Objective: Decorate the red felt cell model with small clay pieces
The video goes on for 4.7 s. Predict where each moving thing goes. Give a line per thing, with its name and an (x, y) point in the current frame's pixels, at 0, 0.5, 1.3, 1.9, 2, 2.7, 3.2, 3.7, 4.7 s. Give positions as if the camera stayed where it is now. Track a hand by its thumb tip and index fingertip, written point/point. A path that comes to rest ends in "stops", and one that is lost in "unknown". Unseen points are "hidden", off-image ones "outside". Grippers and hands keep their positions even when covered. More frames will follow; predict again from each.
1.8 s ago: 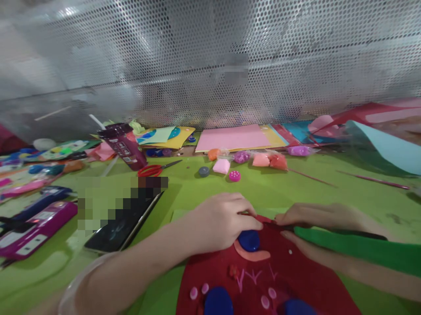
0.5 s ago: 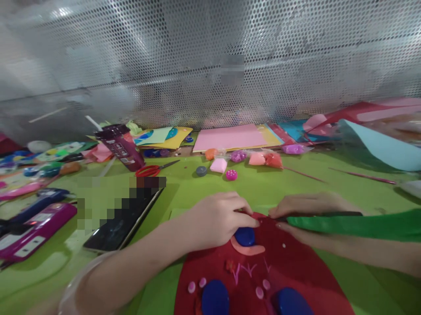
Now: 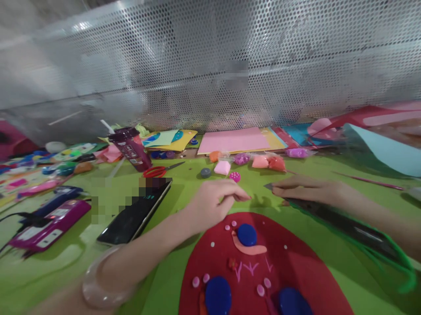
green and black utility knife: (342, 225) (328, 219) (328, 218) (326, 221) (326, 222) (325, 223) stops
left hand: (230, 195)/(247, 202) (233, 204)/(244, 207) (239, 223)/(247, 210) (238, 223)/(236, 221) (238, 221)/(236, 221) (242, 224)/(246, 213) (240, 222)/(242, 222) (240, 223)/(239, 224) (243, 211)/(245, 212)
right hand: (293, 191)/(270, 195) (290, 195)/(273, 196) (289, 194)/(271, 197) (289, 195)/(270, 198) (289, 196)/(270, 198) (288, 196)/(269, 198) (290, 198)/(268, 198) (290, 197)/(269, 197) (291, 201)/(268, 198)

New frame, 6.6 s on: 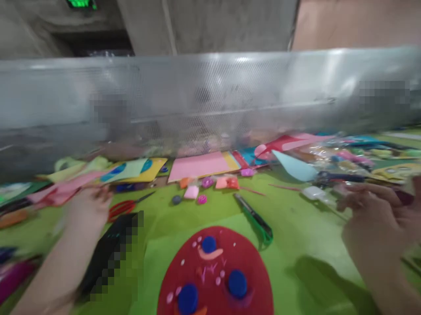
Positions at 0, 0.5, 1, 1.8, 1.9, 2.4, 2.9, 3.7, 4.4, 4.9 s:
green and black utility knife: (254, 219) (254, 219) (254, 219) (254, 219) (254, 219) (254, 219) (254, 219) (254, 219) (254, 219) (261, 212)
maroon drink cup with straw: (101, 194) (101, 194) (101, 194) (101, 194) (101, 194) (89, 185) (76, 176) hidden hidden hidden
left hand: (111, 178)/(115, 179) (156, 190)/(161, 187) (168, 206)/(173, 203) (148, 198)/(151, 196) (152, 204)/(155, 201) unknown
right hand: (346, 191)/(361, 168) (240, 201)/(243, 191) (248, 194)/(247, 193) (249, 190)/(248, 192) (248, 193)/(246, 194) (246, 197)/(241, 201) (248, 193)/(243, 194) unknown

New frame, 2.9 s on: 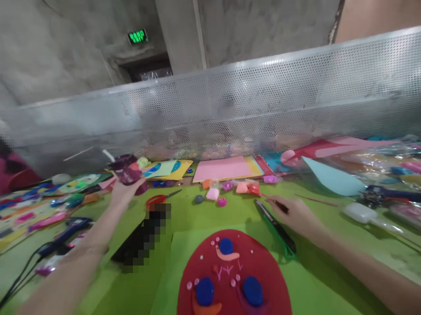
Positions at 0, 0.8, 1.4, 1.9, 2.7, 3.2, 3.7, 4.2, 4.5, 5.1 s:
green and black utility knife: (276, 227) (276, 227) (276, 227) (286, 226) (252, 217) stops
left hand: (150, 176)/(147, 173) (223, 211)/(225, 204) (213, 239)/(212, 234) (212, 250)/(213, 236) (215, 241)/(213, 235) (220, 238)/(214, 234) (217, 231)/(215, 233) (215, 242)/(213, 235) stops

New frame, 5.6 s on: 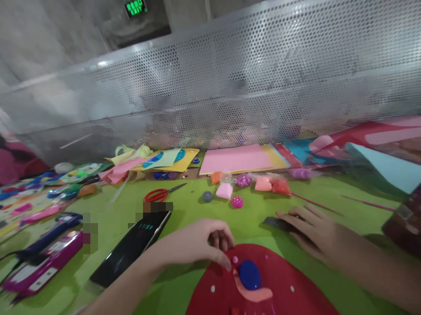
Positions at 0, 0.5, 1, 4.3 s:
green and black utility knife: (289, 229) (298, 236) (300, 237) (341, 245)
pink clay sculpting tool: (316, 204) (316, 204) (316, 204) (338, 198)
left hand: (233, 272)/(232, 251) (235, 270)/(235, 250) (236, 269)/(236, 246) (230, 247)/(229, 246)
right hand: (294, 227)/(276, 218) (285, 238)/(279, 221) (289, 231)/(278, 222) (330, 190)/(325, 191)

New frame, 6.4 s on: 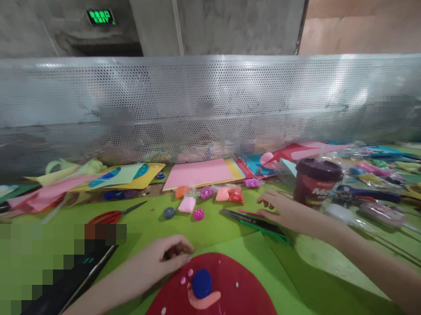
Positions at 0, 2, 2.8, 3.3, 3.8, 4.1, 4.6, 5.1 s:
pink clay sculpting tool: (253, 214) (248, 214) (242, 211) (241, 220) (253, 213) (247, 213) (262, 257) (259, 253)
left hand: (191, 256)/(191, 257) (180, 270)/(195, 261) (126, 303)/(154, 287) unknown

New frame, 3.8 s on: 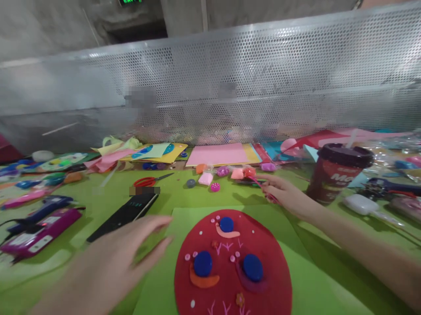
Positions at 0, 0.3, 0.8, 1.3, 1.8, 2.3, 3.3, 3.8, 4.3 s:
pink clay sculpting tool: (264, 190) (258, 188) (267, 220) (265, 219) (265, 221) (265, 221) (265, 220) (265, 222) (267, 223)
left hand: (168, 239)/(171, 224) (240, 202)/(248, 201) (225, 216)/(246, 222) (223, 224)/(243, 240) (224, 223)/(243, 239) (225, 226)/(241, 240) stops
right hand: (261, 188)/(253, 180) (259, 185)/(250, 179) (263, 220)/(270, 228) (262, 219)/(269, 228) (261, 222)/(270, 229) (261, 223)/(270, 230) (260, 223)/(271, 230) (261, 225)/(271, 232) (262, 227)/(273, 235)

